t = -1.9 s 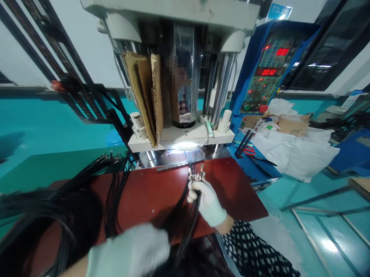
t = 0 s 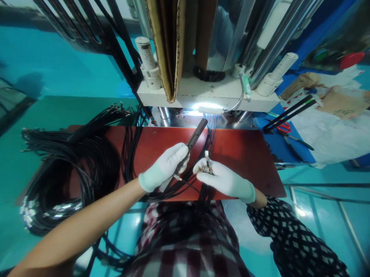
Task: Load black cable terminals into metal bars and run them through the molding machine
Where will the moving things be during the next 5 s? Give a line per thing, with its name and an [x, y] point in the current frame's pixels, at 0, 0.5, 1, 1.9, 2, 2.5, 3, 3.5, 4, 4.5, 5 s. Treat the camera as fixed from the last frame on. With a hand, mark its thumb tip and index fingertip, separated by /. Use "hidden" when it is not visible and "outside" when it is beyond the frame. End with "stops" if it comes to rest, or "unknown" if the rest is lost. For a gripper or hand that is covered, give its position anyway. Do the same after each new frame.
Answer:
left hand: [189, 147]/[186, 159] [188, 149]/[188, 163] [191, 151]/[186, 160] [186, 148]/[186, 161] [186, 147]/[186, 160] [192, 154]/[187, 161] [186, 151]/[181, 161] [187, 153]/[185, 164] [191, 158]/[184, 166] [188, 157]/[188, 168] [186, 157]/[182, 165]
right hand: [196, 175]/[196, 175] [190, 170]/[192, 177] [183, 172]/[190, 181] [188, 166]/[190, 176] [186, 167]/[189, 178] [185, 171]/[187, 173] [194, 170]/[197, 170] [189, 169]/[190, 171] [188, 168]/[189, 169] [190, 163]/[194, 174] [207, 153]/[199, 162]

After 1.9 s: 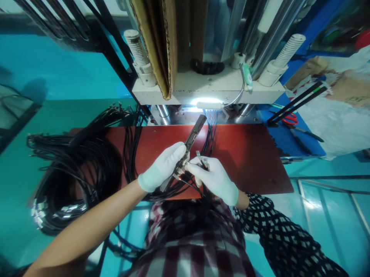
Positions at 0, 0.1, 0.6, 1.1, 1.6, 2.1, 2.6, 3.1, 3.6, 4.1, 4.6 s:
slotted metal bar: [185, 152] [183, 152] [188, 151] [184, 152] [183, 155] [184, 158] [183, 160] [183, 156] [184, 159] [187, 161] [189, 161]
black cable bundle with terminals: [206, 196] [205, 196] [204, 197] [203, 193] [202, 194] [201, 195] [201, 195] [200, 193] [199, 194] [200, 195] [203, 193]
left hand: [185, 147]/[186, 159] [184, 146]/[186, 159] [191, 153]/[187, 160] [185, 149]/[181, 160] [186, 151]/[185, 163] [190, 157]/[184, 165] [187, 156]/[188, 167] [186, 156]/[182, 164] [187, 158]/[185, 166] [187, 159]/[188, 167] [192, 165]/[184, 169]
right hand: [188, 165]/[190, 175] [186, 166]/[190, 177] [185, 170]/[188, 172] [194, 169]/[198, 169] [189, 168]/[190, 170] [188, 167]/[190, 168] [190, 162]/[195, 173] [207, 151]/[200, 161] [194, 158]/[197, 170] [196, 159]/[204, 173] [196, 161]/[197, 169]

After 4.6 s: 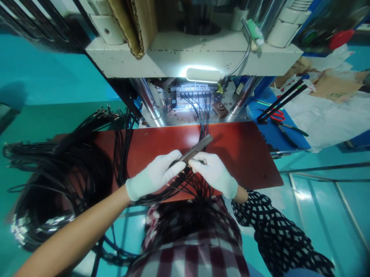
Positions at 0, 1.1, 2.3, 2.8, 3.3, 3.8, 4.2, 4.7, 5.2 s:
slotted metal bar: [180, 162] [176, 160] [170, 162] [166, 162] [163, 163] [158, 163] [151, 165] [145, 166] [134, 169]
black cable bundle with terminals: [198, 192] [195, 191] [191, 191] [189, 191] [189, 187] [182, 191] [180, 195] [177, 197] [172, 201]
left hand: [185, 165]/[178, 169] [180, 160]/[174, 169] [176, 158]/[173, 168] [178, 160]/[173, 168] [182, 158]/[178, 166] [181, 159]/[175, 167] [182, 158]/[176, 166] stops
right hand: [189, 160]/[191, 169] [194, 156]/[197, 160] [212, 147]/[200, 152] [194, 152]/[201, 165] [197, 154]/[197, 158] [187, 166]/[187, 166] [189, 162]/[189, 166] [182, 167]/[183, 170] [178, 171]/[179, 176]

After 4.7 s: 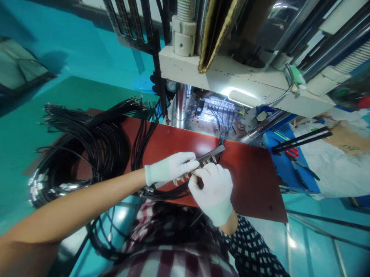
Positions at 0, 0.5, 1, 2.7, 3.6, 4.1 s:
slotted metal bar: [192, 165] [185, 165] [184, 166] [248, 179] [233, 156] [233, 156]
black cable bundle with terminals: [195, 202] [191, 204] [189, 206] [232, 206] [228, 183] [228, 183]
black cable bundle with terminals: [221, 140] [221, 140] [221, 140] [210, 157] [210, 152] [218, 154]
left hand: [201, 164]/[191, 170] [201, 163]/[192, 169] [200, 162]/[191, 169] [231, 130]/[232, 136] [227, 126]/[229, 131] [230, 126]/[231, 132]
right hand: [197, 174]/[197, 177] [192, 176]/[192, 181] [188, 179]/[188, 186] [252, 185]/[249, 181] unknown

